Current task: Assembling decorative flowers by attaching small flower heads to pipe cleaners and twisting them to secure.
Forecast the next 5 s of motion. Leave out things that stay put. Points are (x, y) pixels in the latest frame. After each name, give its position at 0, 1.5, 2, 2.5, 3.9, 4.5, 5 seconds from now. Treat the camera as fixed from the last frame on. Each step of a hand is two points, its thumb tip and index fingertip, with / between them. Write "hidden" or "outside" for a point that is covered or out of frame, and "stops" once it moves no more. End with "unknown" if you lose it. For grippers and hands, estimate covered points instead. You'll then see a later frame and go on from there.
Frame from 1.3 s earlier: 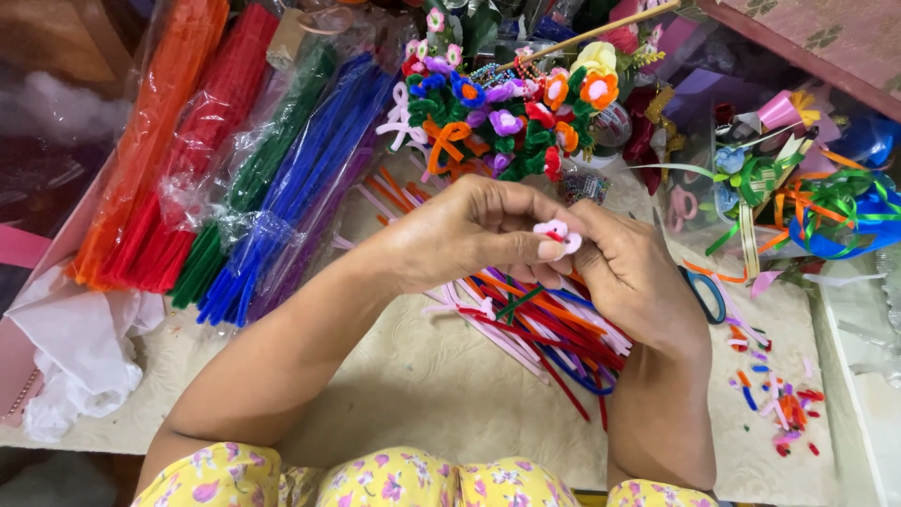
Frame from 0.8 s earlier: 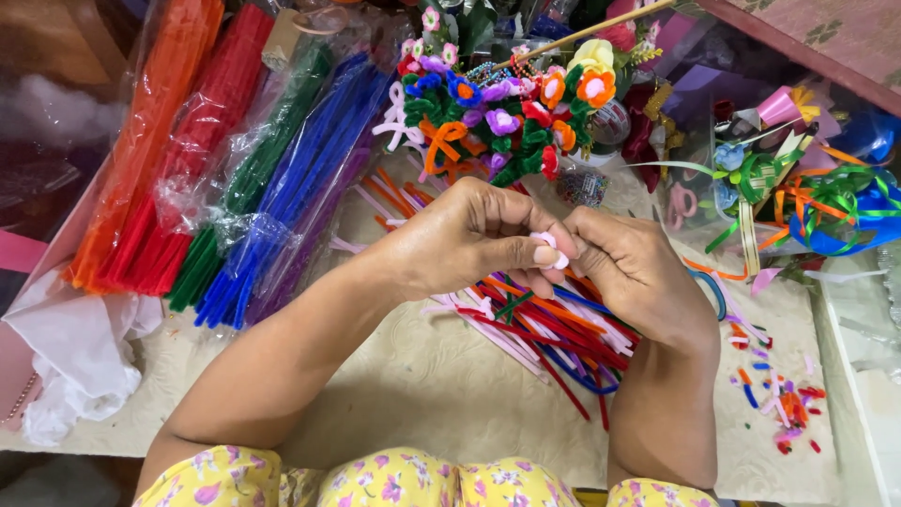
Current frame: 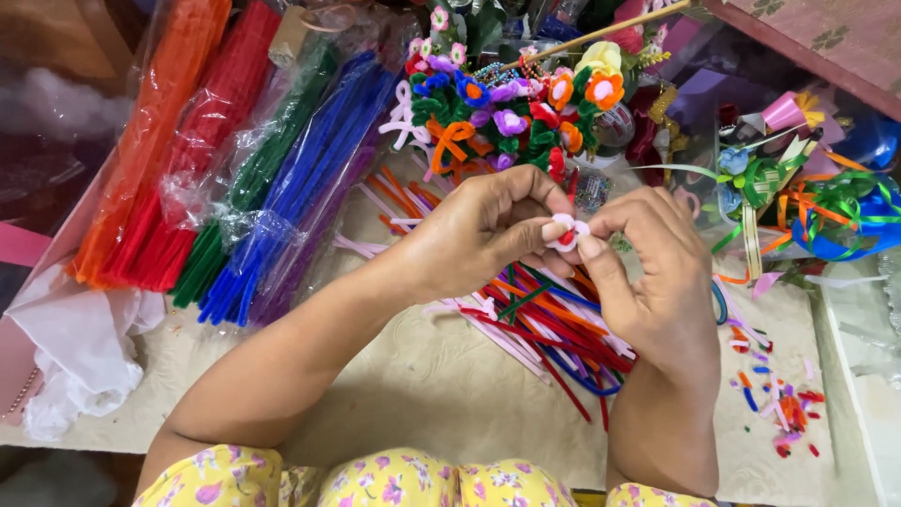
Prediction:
pink pipe-cleaner flower with red center: (566, 232) (562, 229) (554, 225) (553, 239) (503, 290) (493, 239) (503, 194)
blue and black scissors: (718, 299) (718, 299) (718, 299) (718, 299) (718, 299) (718, 299) (667, 270)
left hand: (560, 224)/(567, 224) (570, 235)/(581, 226) (550, 225)/(570, 219) (553, 241)/(572, 240) (516, 310)/(521, 303) (509, 253)/(510, 251) (519, 217)/(517, 213)
right hand: (591, 232)/(595, 246) (576, 225)/(571, 243) (615, 236)/(582, 208) (582, 248)/(569, 242) (522, 312)/(499, 316) (608, 292)/(588, 271) (669, 302)/(701, 294)

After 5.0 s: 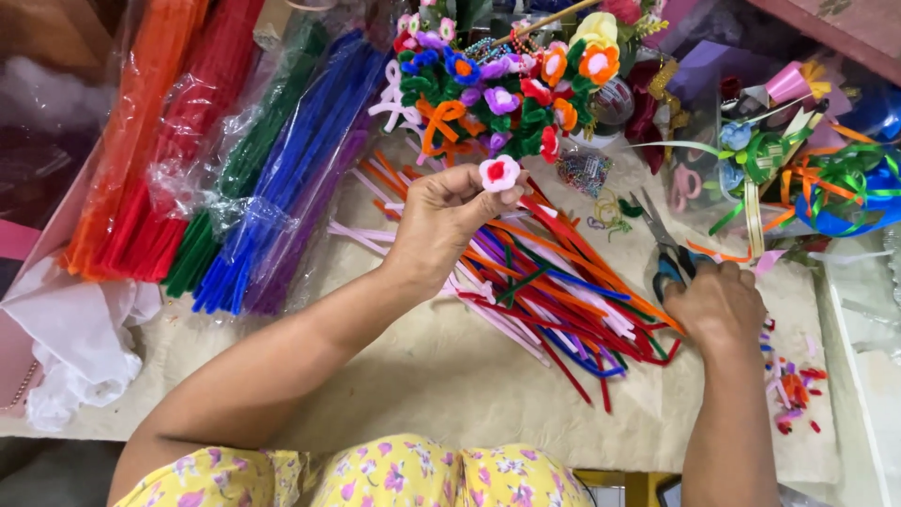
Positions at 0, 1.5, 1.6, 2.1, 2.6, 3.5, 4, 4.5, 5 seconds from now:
pink pipe-cleaner flower with red center: (498, 173) (492, 183) (489, 182) (517, 213) (524, 228) (495, 196) (494, 214) (483, 214) (493, 223)
blue and black scissors: (667, 248) (547, 328) (547, 328) (551, 301) (552, 297) (635, 274) (665, 253) (652, 258) (652, 258)
left hand: (515, 197)/(513, 192) (518, 205)/(515, 194) (517, 205)/(514, 189) (537, 241)/(533, 222) (544, 255)/(547, 240) (522, 224)/(520, 205) (514, 238)/(495, 237) (488, 226)/(487, 223) (488, 238)/(491, 226)
right hand: (670, 281)/(703, 273) (606, 376)/(540, 360) (605, 376)/(543, 357) (578, 349)/(523, 311) (567, 342)/(543, 340) (651, 314)/(629, 306) (657, 261)/(703, 292) (680, 263)/(720, 277) (553, 260)/(544, 243)

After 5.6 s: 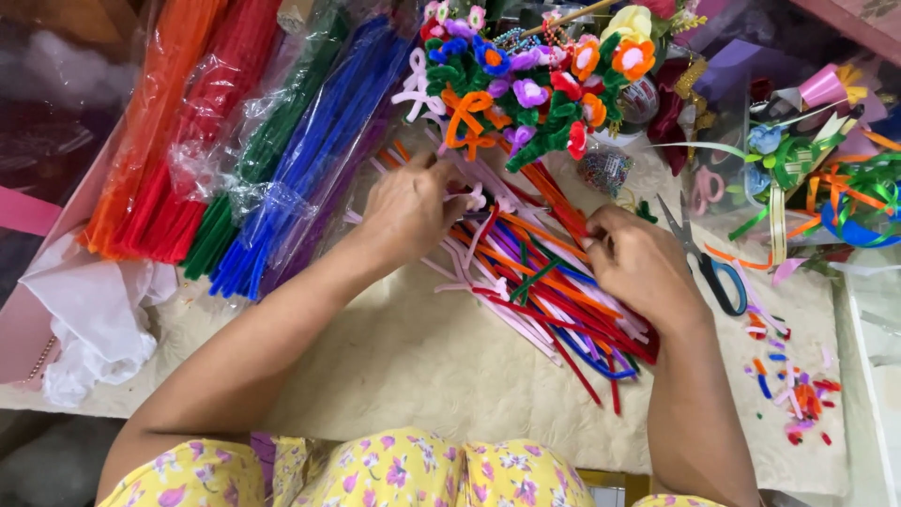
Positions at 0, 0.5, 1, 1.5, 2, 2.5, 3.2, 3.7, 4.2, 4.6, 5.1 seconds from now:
red pipe cleaner: (574, 225) (660, 196) (732, 158) (736, 148) (727, 148) (718, 141) (703, 194) (754, 212) (745, 194) (725, 131) (603, 166)
left hand: (465, 204)/(460, 190) (475, 202)/(483, 213) (510, 217)/(515, 231) (582, 198)/(602, 193) (590, 209)/(587, 206) (569, 181)/(571, 178) (560, 152)/(566, 141) (628, 166)/(632, 153) (597, 203)/(594, 201) (594, 184)/(569, 196) (608, 159)/(603, 159)
right hand: (590, 246)/(587, 235) (654, 207)/(653, 202) (720, 169)/(720, 157) (727, 147)/(732, 141) (714, 148)/(721, 139) (624, 166)/(611, 165) (617, 172)/(601, 166) (645, 182)/(632, 177) (649, 183)/(635, 180) (650, 190)/(626, 158) (618, 170)/(599, 179)

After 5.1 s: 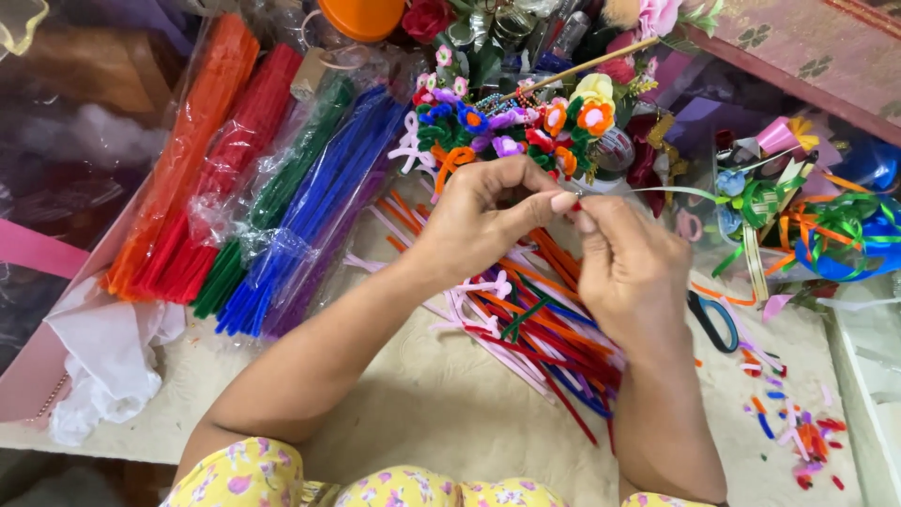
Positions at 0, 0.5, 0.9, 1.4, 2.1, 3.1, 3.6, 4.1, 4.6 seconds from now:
red pipe cleaner: (574, 207) (576, 220) (571, 232) (571, 209) (568, 227) (575, 256) (561, 261) (633, 218) (662, 210)
left hand: (577, 201)/(574, 202) (568, 214)/(569, 213) (567, 226)/(566, 227) (564, 196)/(564, 209) (567, 217)/(563, 233) (581, 243)/(589, 239) (573, 245)/(575, 247) (484, 255)/(488, 278) (554, 252)/(583, 220)
right hand: (588, 210)/(573, 219) (591, 226)/(580, 241) (580, 230)/(570, 251) (586, 219)/(578, 229) (581, 224)/(573, 250) (588, 232)/(585, 263) (573, 242)/(577, 268) (650, 231)/(636, 242) (676, 227)/(665, 232)

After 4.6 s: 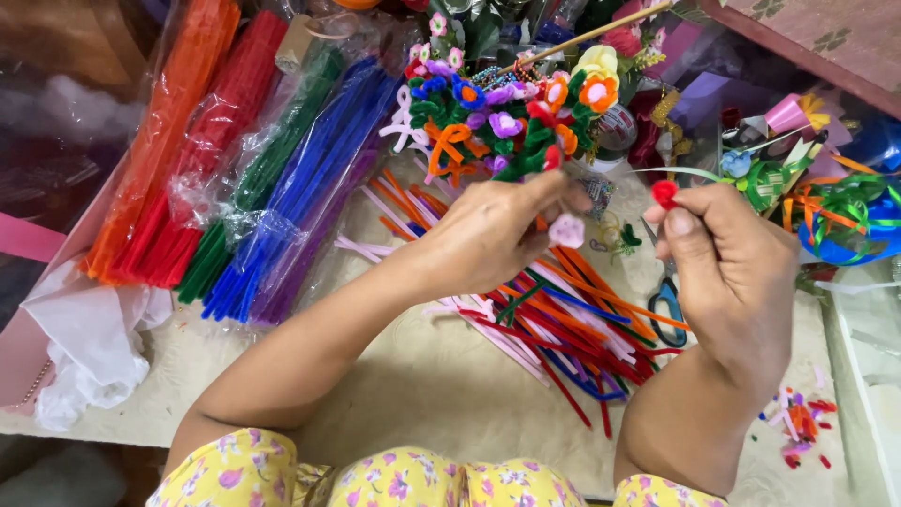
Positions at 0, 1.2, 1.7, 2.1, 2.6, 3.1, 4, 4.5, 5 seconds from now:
red pipe cleaner: (664, 193) (631, 207) (611, 218) (577, 225) (589, 213) (601, 198) (599, 184) (602, 198) hidden
pink looped pipe-cleaner flower: (566, 231) (588, 220) (573, 231) (573, 234) (571, 222) (569, 198) (572, 217) (570, 199) (577, 198)
left hand: (552, 236)/(582, 202) (583, 215)/(586, 210) (571, 213)/(598, 204) (573, 213)/(585, 200) (571, 211)/(586, 193) (572, 195)/(584, 169) (557, 210)/(575, 201) (570, 195)/(584, 164) (568, 197)/(585, 176)
right hand: (679, 210)/(667, 215) (612, 211)/(612, 228) (620, 228)/(605, 239) (600, 227)/(594, 241) (605, 221)/(592, 231) (601, 201)/(595, 176) (586, 207)/(591, 216) (597, 200)/(591, 185) (584, 204)/(583, 217)

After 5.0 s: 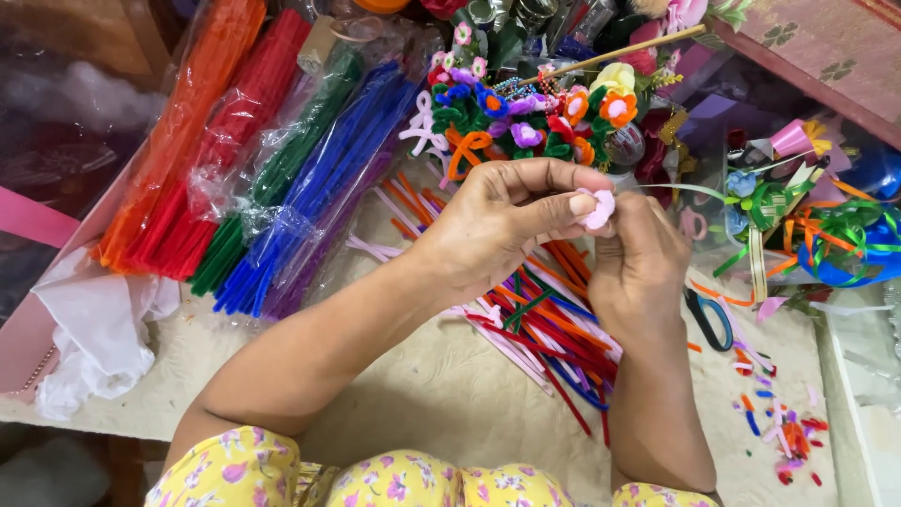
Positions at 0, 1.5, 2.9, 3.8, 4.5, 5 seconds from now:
red pipe cleaner: hidden (602, 227) (604, 229) (603, 221) (577, 175) (608, 216)
pink looped pipe-cleaner flower: (595, 208) (604, 227) (610, 225) (607, 215) (603, 218) (611, 211)
left hand: (590, 207)/(607, 187) (588, 221)/(608, 215) (592, 229)/(621, 211) (581, 224)/(596, 207) (588, 208)/(604, 203) (589, 206)/(605, 203)
right hand: (601, 214)/(598, 227) (626, 231)/(625, 237) (620, 232)/(620, 245) (599, 221)/(619, 215) (606, 219)/(605, 221) (617, 222)/(613, 212)

